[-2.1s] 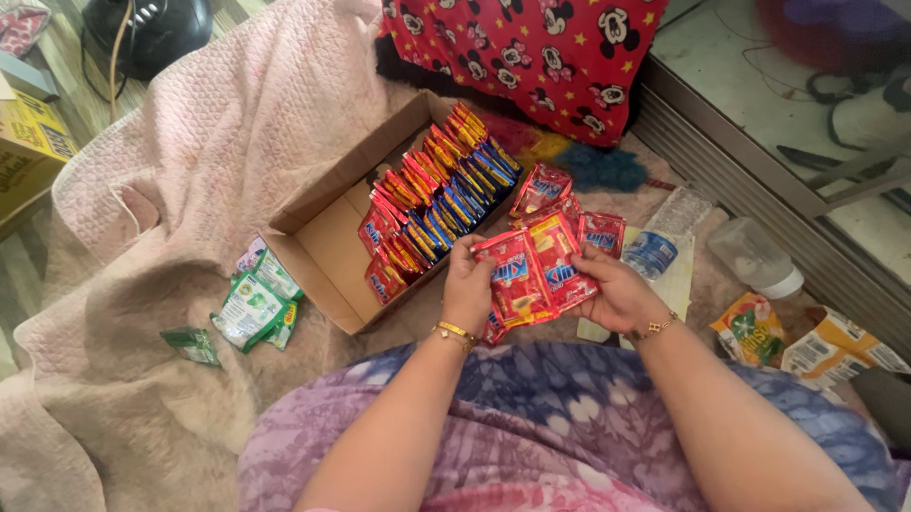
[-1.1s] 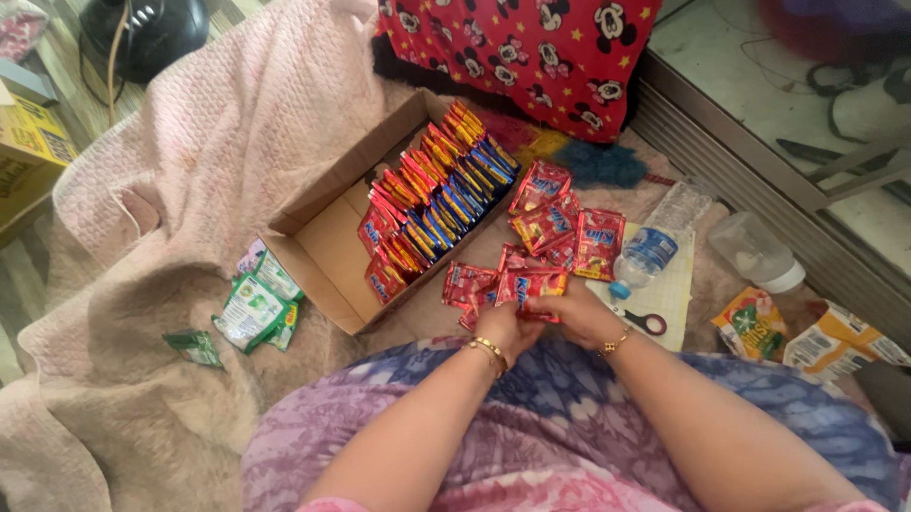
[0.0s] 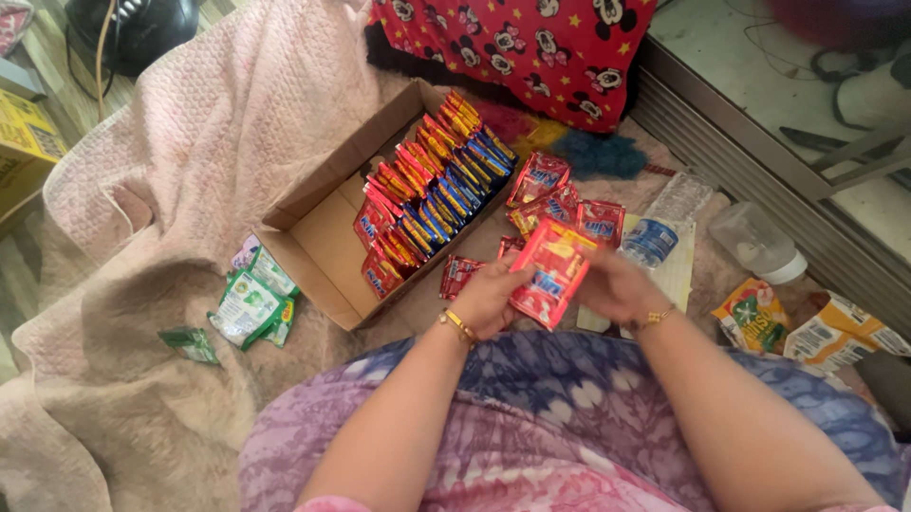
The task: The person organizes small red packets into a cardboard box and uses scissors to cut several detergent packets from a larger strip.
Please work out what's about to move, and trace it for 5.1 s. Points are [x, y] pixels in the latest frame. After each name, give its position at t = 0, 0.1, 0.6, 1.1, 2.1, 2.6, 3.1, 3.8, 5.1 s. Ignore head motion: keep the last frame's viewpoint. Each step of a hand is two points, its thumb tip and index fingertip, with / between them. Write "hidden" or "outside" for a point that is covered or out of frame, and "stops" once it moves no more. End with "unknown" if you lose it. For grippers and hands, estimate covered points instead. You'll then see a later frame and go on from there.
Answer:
bunch of red Klin packets: [551, 273] [561, 278] [587, 274] [581, 261] [571, 248] [625, 238] [585, 253] [643, 229] [317, 270]
red Klin packet: [461, 277] [461, 277] [461, 277] [461, 277] [523, 276] [525, 275] hidden hidden hidden
left hand: [531, 268]/[545, 260] [536, 270]/[549, 266] [513, 286]/[507, 274] [526, 270]/[520, 252] [514, 266]/[500, 242] [527, 306]/[504, 266] [557, 278]/[568, 248] [520, 211]/[515, 206] [324, 260]/[325, 224]
right hand: [577, 249]/[554, 227] [575, 258]/[536, 242] [595, 237]/[578, 217] [581, 247]/[562, 232] [583, 256]/[558, 251] [665, 225]/[605, 204] [581, 262]/[577, 212] [648, 225]/[645, 173] [331, 282]/[318, 208]

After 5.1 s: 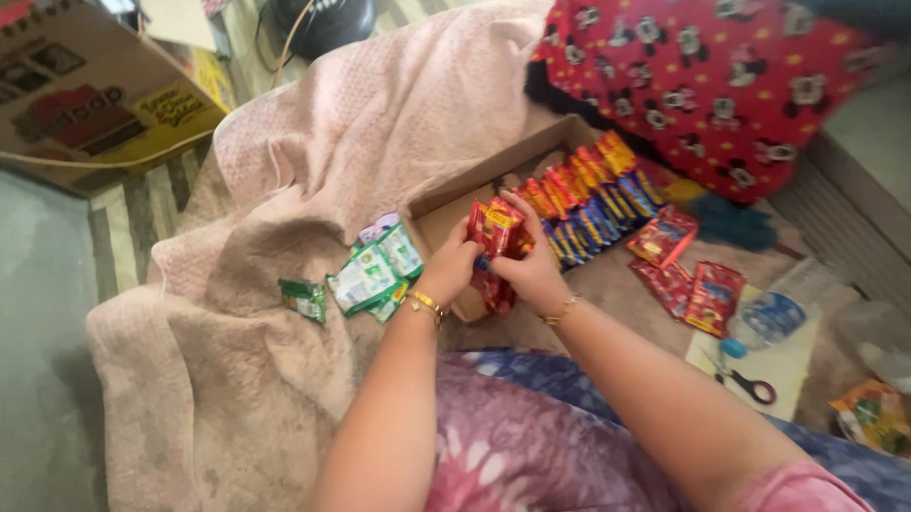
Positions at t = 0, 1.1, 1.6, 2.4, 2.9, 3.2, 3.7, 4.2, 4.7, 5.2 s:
bunch of red Klin packets: [497, 249] [501, 281] [495, 277] stops
red Klin packet: [713, 297] [713, 297] [716, 279] [613, 258] [501, 228] [504, 230] stops
red Klin packet: [663, 236] [663, 236] [663, 236] [663, 236] [666, 241] [672, 236] [723, 283] [679, 289] [730, 306] [647, 292]
red Klin packet: hidden hidden hidden hidden hidden hidden [708, 229] [609, 227] [593, 266] [596, 285]
left hand: [480, 244]/[483, 212] [506, 261]/[483, 233] [475, 248]/[462, 218] [615, 281]/[650, 254] [477, 216]/[483, 210] [497, 226]/[501, 208] [514, 196]/[512, 176] [588, 232]/[581, 210] [573, 276]/[577, 275] [606, 249]/[605, 238]
right hand: [496, 264]/[504, 194] [577, 271]/[579, 237] [675, 290]/[749, 256] [641, 259]/[629, 249] [641, 266]/[666, 232] [648, 263]/[664, 236] [739, 251]/[743, 247] [697, 246]/[688, 246] [728, 256]/[727, 261] [687, 264]/[684, 251]

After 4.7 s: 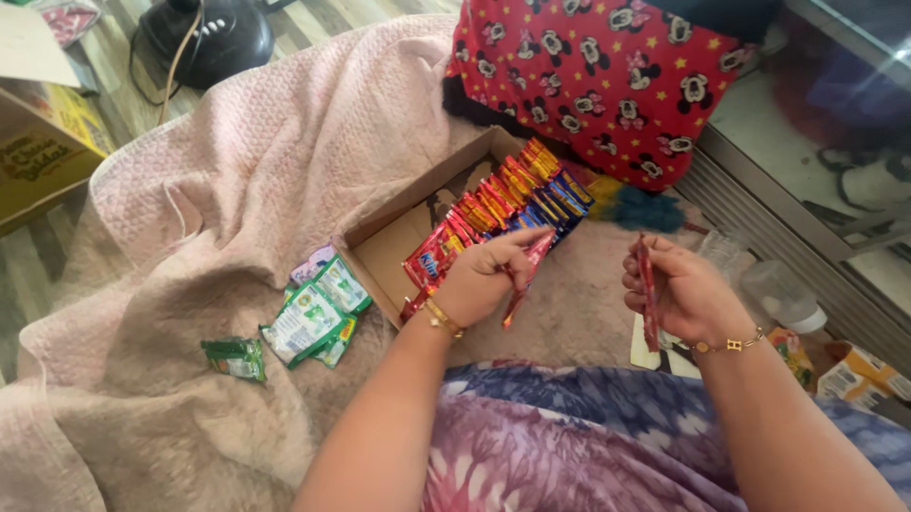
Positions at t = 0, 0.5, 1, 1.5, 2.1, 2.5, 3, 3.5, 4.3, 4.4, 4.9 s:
red Klin packet: [648, 292] [581, 291] [567, 236] [448, 202] [436, 244] hidden hidden hidden hidden hidden hidden
red Klin packet: [528, 274] [534, 293] [555, 238] [423, 178] [432, 248] hidden hidden hidden hidden hidden hidden
yellow Rinso detergent strip: [840, 373] [840, 373] [840, 373] [840, 373] [840, 373] [840, 373] [840, 373] [806, 345] [722, 287] [759, 294] [672, 322]
left hand: [511, 287]/[516, 286] [538, 257]/[535, 247] [517, 247]/[515, 230] [412, 205]/[378, 183] [416, 261]/[419, 256] [413, 259]/[408, 249] [539, 254]/[526, 254] [582, 316]/[581, 303] [635, 230]/[652, 224] [620, 217]/[640, 207] [535, 253]/[562, 246]
right hand: [641, 248]/[641, 253] [610, 260]/[605, 248] [601, 258]/[616, 236] [466, 212]/[460, 192] [441, 241]/[460, 233] [582, 259]/[591, 253] [831, 329]/[844, 327] [805, 323]/[839, 312] [792, 316]/[788, 306] [872, 376]/[870, 367] outside

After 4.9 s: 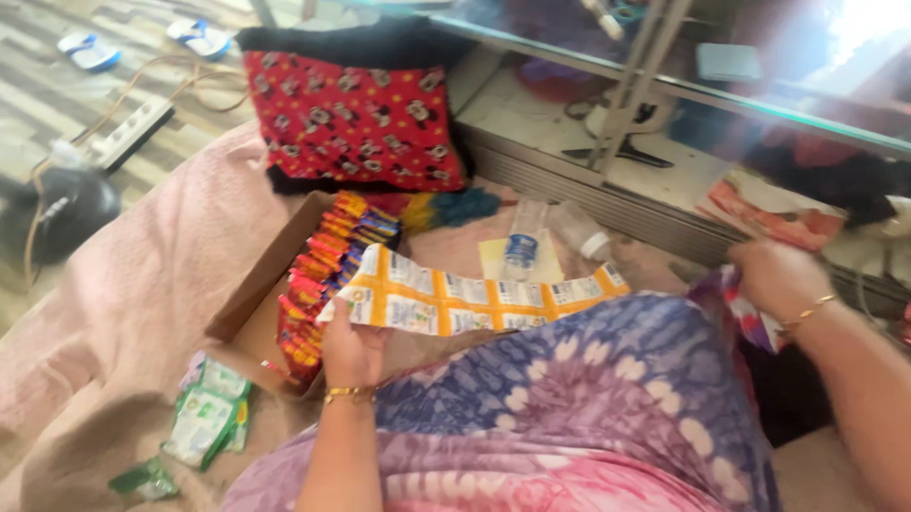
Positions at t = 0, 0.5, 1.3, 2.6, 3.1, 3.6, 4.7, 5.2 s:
yellow Rinso detergent strip: [463, 302] [423, 313] [462, 310] [382, 328] [412, 339] [416, 335] [415, 342] [426, 343]
purple and white detergent strip: [743, 306] [579, 113] [461, 213] stops
black-handled scissors: hidden hidden hidden [520, 316] hidden hidden [492, 337] [487, 342]
left hand: [337, 297]/[362, 281] [309, 305]/[323, 287] [442, 329]/[427, 311] [360, 331]/[323, 275] [391, 339]/[362, 277] [397, 341]/[358, 276] [395, 347]/[369, 281] [406, 354]/[387, 287]
right hand: [748, 272]/[738, 269] [673, 46]/[670, 36] [462, 320]/[447, 312] [523, 323]/[534, 311] [481, 315]/[489, 306] [456, 325]/[448, 306] [505, 353]/[511, 356] [502, 361]/[504, 361]

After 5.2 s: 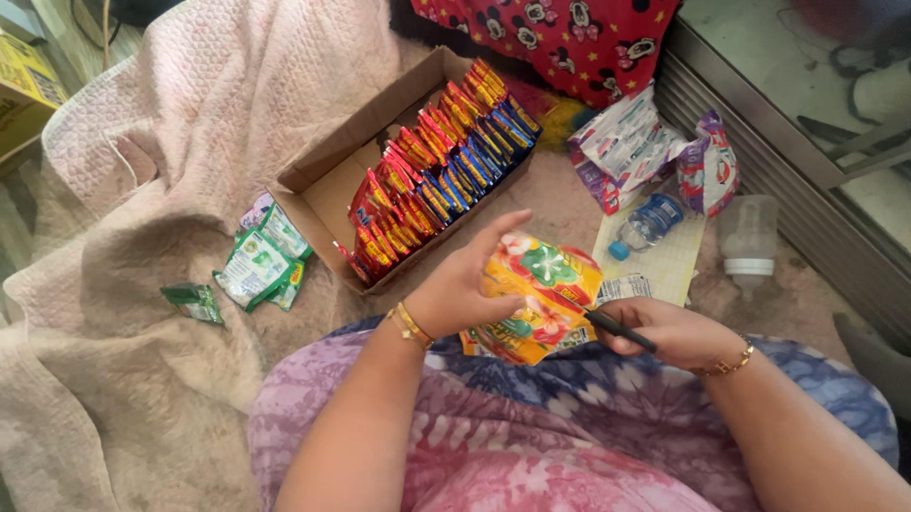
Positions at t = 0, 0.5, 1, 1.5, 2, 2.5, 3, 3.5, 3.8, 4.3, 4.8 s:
yellow Rinso detergent strip: [538, 296] [547, 302] [568, 322] [563, 334] [573, 263] [544, 265] [553, 262] [561, 278] [560, 280] [564, 290] [569, 295]
black-handled scissors: [605, 321] [596, 320] [581, 320] [574, 317] [656, 269] [648, 325] [634, 325] [627, 332] [614, 331] [602, 328] [595, 329]
left hand: [518, 307]/[524, 214] [532, 315]/[542, 227] [548, 342]/[569, 260] [550, 350]/[578, 273] [542, 302]/[547, 243] [517, 274]/[524, 216] [522, 280]/[530, 223] [531, 292]/[543, 232] [532, 298]/[543, 238] [541, 315]/[553, 250] [546, 327]/[562, 264]
right hand: [612, 349]/[608, 345] [603, 342]/[606, 346] [598, 337]/[573, 304] [585, 341]/[561, 308] [606, 278]/[598, 250] [643, 358]/[644, 335] [633, 364]/[646, 346] [617, 364]/[640, 352] [604, 360]/[629, 351] [591, 357]/[597, 354] [582, 357]/[578, 344]

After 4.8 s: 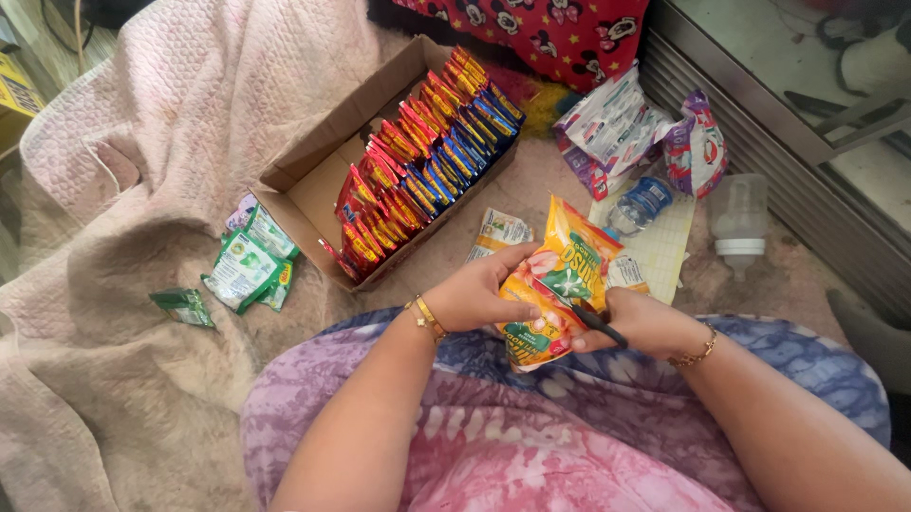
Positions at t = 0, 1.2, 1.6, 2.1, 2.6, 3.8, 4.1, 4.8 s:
yellow Rinso detergent strip: [559, 284] [561, 278] [562, 260] [547, 240] [545, 241] [516, 266] [520, 277] [527, 281]
black-handled scissors: [588, 317] [624, 280] [709, 214] [602, 244] [598, 240] [604, 316] [598, 325] [586, 324]
left hand: [537, 318]/[552, 253] [544, 310]/[559, 249] [525, 286]/[529, 241] [551, 263]/[525, 224] [551, 274]/[534, 236] [501, 283]/[500, 210] [506, 292]/[511, 216] [516, 302]/[524, 229]
right hand: [575, 346]/[573, 332] [580, 312]/[574, 258] [646, 230]/[643, 182] [565, 268]/[617, 241] [571, 263]/[614, 232] [598, 362]/[631, 341] [588, 363]/[611, 344] [562, 347]/[566, 339]

